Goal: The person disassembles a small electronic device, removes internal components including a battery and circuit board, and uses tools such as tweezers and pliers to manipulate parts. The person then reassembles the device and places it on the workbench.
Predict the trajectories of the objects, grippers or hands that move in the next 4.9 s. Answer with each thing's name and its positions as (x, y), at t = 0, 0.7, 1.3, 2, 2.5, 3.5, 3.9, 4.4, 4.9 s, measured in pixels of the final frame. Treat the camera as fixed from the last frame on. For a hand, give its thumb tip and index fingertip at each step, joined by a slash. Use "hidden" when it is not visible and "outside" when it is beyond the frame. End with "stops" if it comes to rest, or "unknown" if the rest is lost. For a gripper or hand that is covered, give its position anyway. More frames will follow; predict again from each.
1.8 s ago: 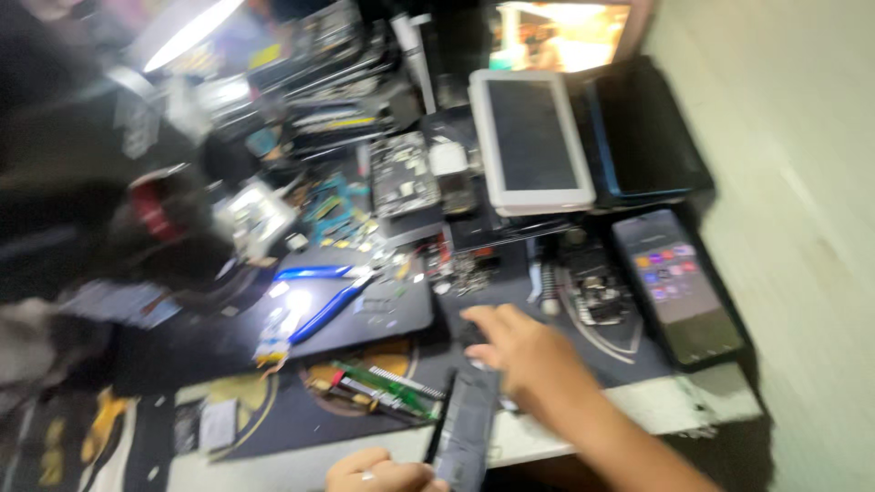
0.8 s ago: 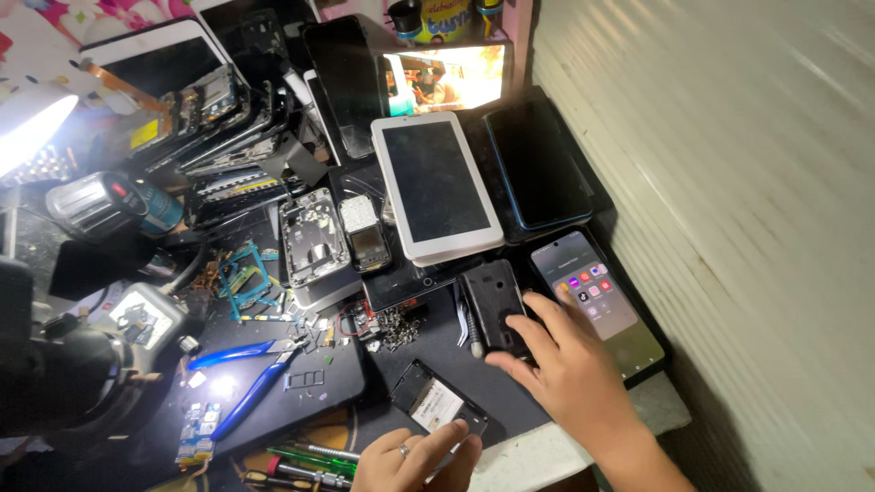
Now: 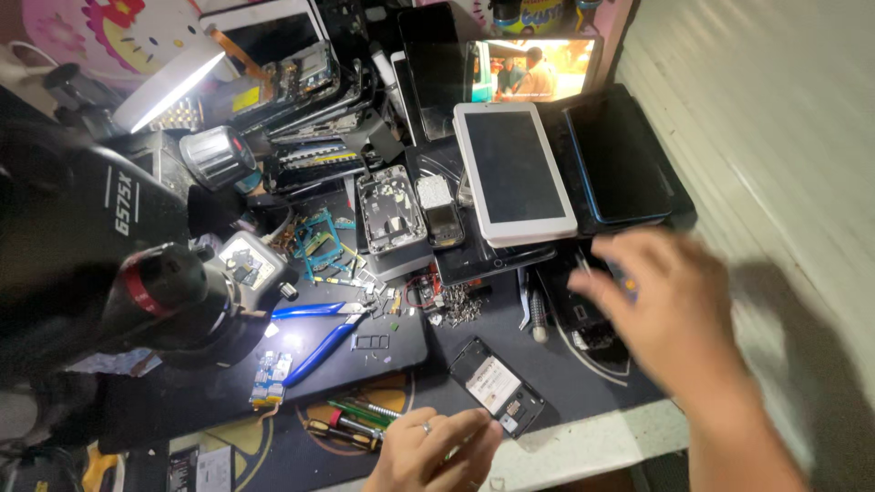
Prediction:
left hand: (493, 435)/(496, 430) (468, 421)/(467, 415) (471, 425)/(471, 411) (483, 424)/(479, 412) (479, 423)/(477, 411) stops
right hand: (574, 281)/(599, 246) (574, 87)/(592, 36) (571, 60)/(588, 33) (570, 69)/(587, 31) (573, 72)/(588, 31) (576, 77)/(587, 35) (575, 75)/(588, 36) (569, 75)/(585, 30) (569, 63)/(589, 23)

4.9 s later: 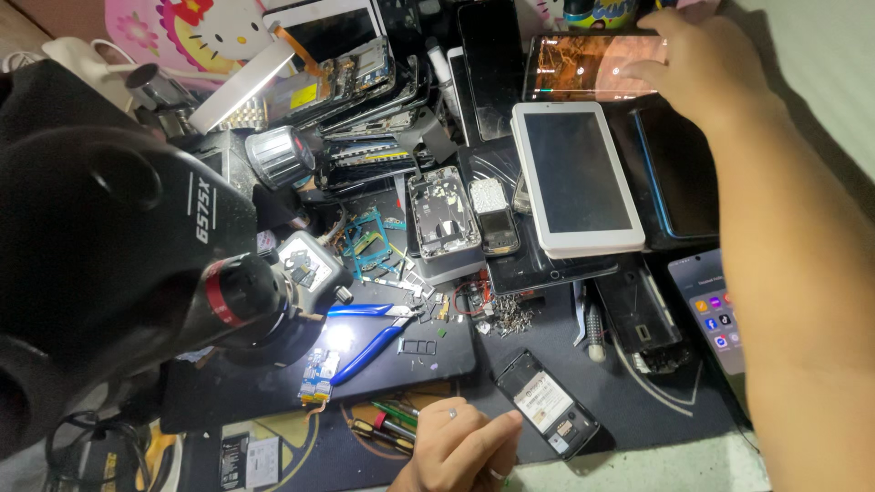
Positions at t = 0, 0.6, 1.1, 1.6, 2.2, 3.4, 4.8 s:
yellow and black screwdriver: (383, 435) (383, 435) (383, 435) (383, 435) hidden hidden (458, 374)
thin metal tweezers: hidden (442, 372) (402, 440) (359, 419) hidden (487, 420) (487, 420)
green brush with white bristles: (395, 414) (395, 414) (395, 414) (442, 453) (440, 436) (430, 422) (471, 450)
screwdriver with red cap: (396, 428) (396, 428) (396, 428) (396, 428) (437, 449) (392, 419) hidden
left hand: (513, 424)/(511, 413) (428, 406)/(440, 395) (417, 435)/(417, 420) (343, 428)/(354, 410) (414, 461)/(425, 441) (386, 456)/(402, 429) (445, 376)/(429, 346)
right hand: (625, 67)/(648, 26) (563, 461)/(580, 384) (555, 456)/(562, 402) (482, 486)/(479, 449) (485, 471)/(482, 447) (464, 463)/(466, 434) (531, 367)/(536, 357)

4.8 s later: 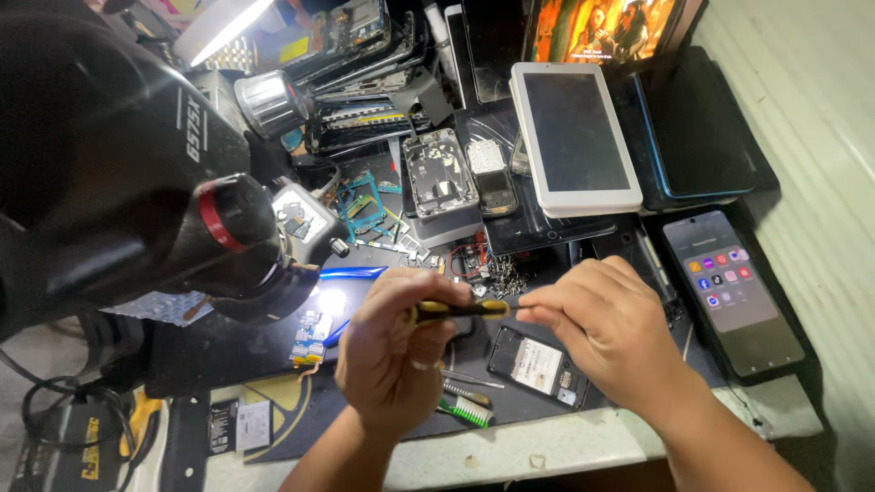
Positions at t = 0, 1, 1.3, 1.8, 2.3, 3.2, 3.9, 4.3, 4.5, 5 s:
left hand: (443, 320)/(427, 284) (500, 324)/(511, 286) (501, 321)/(513, 282) (503, 314)/(514, 281) (505, 325)/(526, 289) (522, 318)/(526, 274) (519, 320)/(521, 289) (514, 321)/(513, 294) (516, 321)/(519, 289) (511, 319)/(529, 280)
right hand: (531, 318)/(536, 307) (523, 384)/(519, 334) (527, 385)/(522, 331) (528, 387)/(526, 329) (524, 383)/(529, 333) (523, 390)/(527, 344) (517, 390)/(535, 349) (519, 390)/(538, 350) (524, 380)/(527, 345) (514, 332)/(523, 314)

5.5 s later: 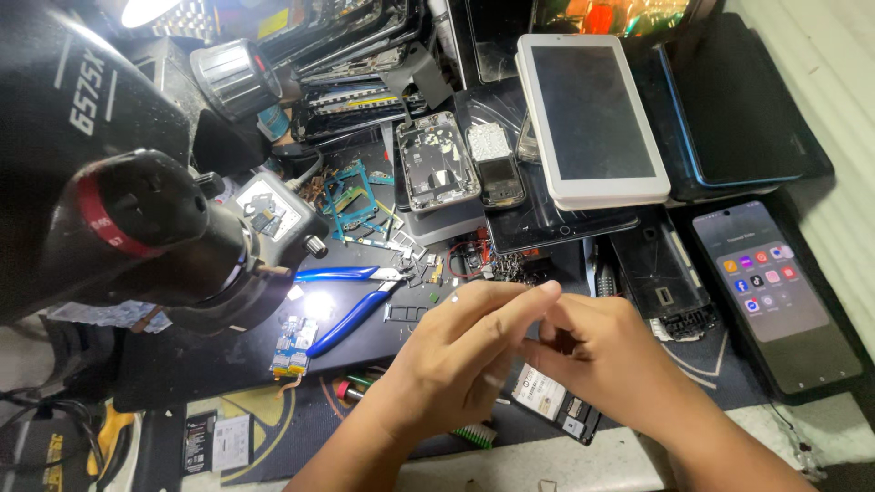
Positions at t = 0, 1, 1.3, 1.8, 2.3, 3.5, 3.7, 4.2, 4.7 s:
yellow and black screwdriver: hidden (496, 324) (515, 336) (490, 309) (438, 296) (482, 342) (490, 344) (483, 328) (490, 339)
left hand: (522, 339)/(543, 292) (519, 340)/(513, 323) (528, 356)/(510, 327) (522, 333)/(499, 315) (489, 312)/(469, 290) (489, 365)/(492, 346) (496, 366)/(499, 346) (517, 361)/(484, 333) (498, 379)/(514, 354)
right hand: (523, 351)/(548, 338) (521, 363)/(542, 353) (516, 360)/(526, 340) (518, 352)/(507, 333) (540, 301)/(537, 263) (508, 387)/(519, 338) (509, 390)/(516, 336) (513, 383)/(514, 345) (507, 375)/(517, 345)

